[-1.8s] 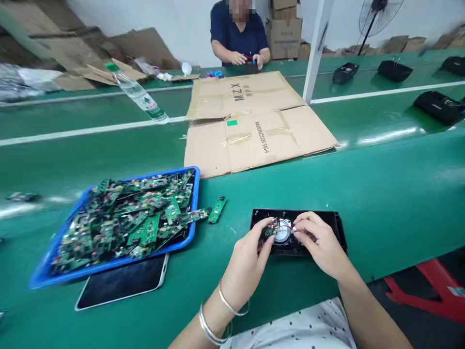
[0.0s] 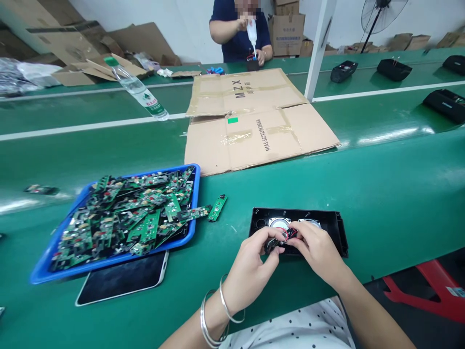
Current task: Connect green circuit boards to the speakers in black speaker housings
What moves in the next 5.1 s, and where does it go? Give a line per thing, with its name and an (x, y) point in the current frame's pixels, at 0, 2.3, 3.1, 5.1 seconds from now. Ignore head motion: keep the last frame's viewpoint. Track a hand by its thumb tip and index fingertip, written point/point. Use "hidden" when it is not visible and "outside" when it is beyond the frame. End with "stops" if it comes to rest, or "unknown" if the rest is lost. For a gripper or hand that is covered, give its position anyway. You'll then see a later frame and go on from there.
green circuit board: (41, 190) (41, 190) (41, 190) (145, 148)
left hand: (277, 248)/(285, 244) (243, 229)/(246, 227) (247, 229)/(249, 225) (139, 140)/(141, 142)
right hand: (290, 236)/(287, 231) (326, 209)/(332, 195) (326, 205)/(328, 195) unknown

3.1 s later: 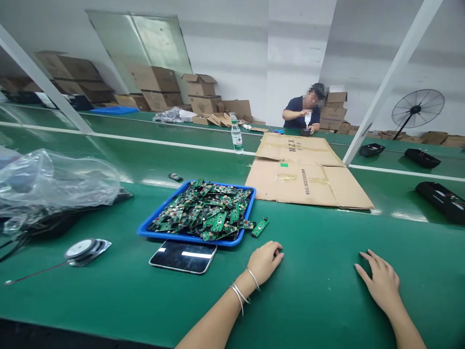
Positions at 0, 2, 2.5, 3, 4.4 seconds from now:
green circuit board: (175, 176) (230, 170) (207, 208) hidden hidden
black speaker housing: (307, 132) (307, 132) (307, 132) (307, 132) (333, 269)
left hand: (280, 255)/(282, 252) (229, 164)/(228, 165) (208, 197)/(205, 194) (190, 174)/(187, 173) unknown

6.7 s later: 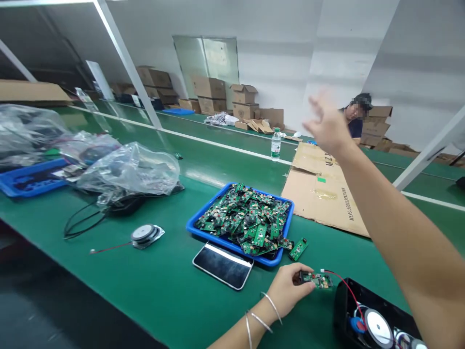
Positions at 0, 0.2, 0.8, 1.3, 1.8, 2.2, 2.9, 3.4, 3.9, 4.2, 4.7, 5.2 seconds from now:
green circuit board: (315, 279) (315, 284) (316, 282) (320, 286) (360, 345) (362, 340) outside outside outside outside (365, 338) (367, 330)
left hand: (315, 289)/(315, 276) (314, 290)/(315, 277) (313, 283)/(307, 273) (321, 286)/(310, 266) outside/(351, 324) outside/(359, 326) outside outside outside outside outside/(379, 333) (379, 348)/(360, 308)
right hand: (308, 115)/(306, 104) (310, 174)/(300, 166) (338, 287)/(329, 284) (398, 316)/(389, 313) outside outside outside outside (377, 345)/outside (376, 344)/outside (371, 332)/outside (374, 333)/(363, 331)

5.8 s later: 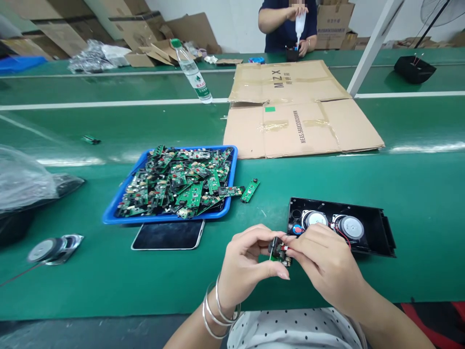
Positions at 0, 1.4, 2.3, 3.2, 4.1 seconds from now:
green circuit board: (279, 252) (277, 259) (282, 263) (278, 264) (277, 245)
left hand: (294, 285)/(284, 239) (282, 271)/(282, 237) (305, 301)/(300, 250) (296, 303)/(291, 254) (284, 249)/(285, 226)
right hand: (292, 245)/(286, 255) (290, 250)/(289, 264) (299, 252)/(292, 267) (294, 254)/(289, 267) (348, 246)/(385, 243)

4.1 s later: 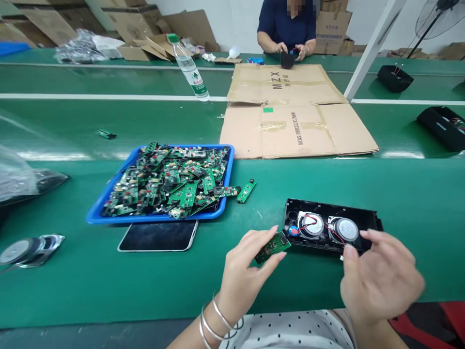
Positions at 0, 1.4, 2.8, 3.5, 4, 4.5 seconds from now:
green circuit board: (272, 247) (263, 210) (264, 211) (267, 216) (272, 234) (275, 239)
left hand: (280, 251)/(281, 228) (270, 211)/(267, 203) (270, 209)/(267, 203) (270, 223)/(273, 206) (276, 248)/(280, 218) (280, 250)/(286, 224)
right hand: (343, 248)/(379, 246) (320, 203)/(318, 202) (321, 208)/(316, 207) (312, 217)/(304, 209) (288, 232)/(280, 234) (290, 232)/(286, 244)

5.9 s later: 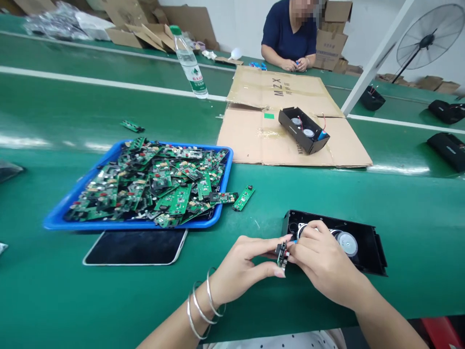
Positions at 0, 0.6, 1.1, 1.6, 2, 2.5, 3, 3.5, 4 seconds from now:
left hand: (289, 274)/(295, 242) (289, 271)/(296, 238) (288, 272)/(296, 239) (286, 272)/(295, 248) (282, 279)/(292, 258) (279, 274)/(294, 259) (277, 277)/(292, 265) (287, 269)/(290, 266) (290, 273)/(293, 268)
right hand: (293, 251)/(292, 264) (291, 247)/(290, 264) (291, 247)/(288, 263) (289, 254)/(290, 268) (291, 261)/(292, 276) (290, 262)/(291, 277) (290, 269)/(292, 284) (292, 251)/(292, 268) (291, 250)/(293, 267)

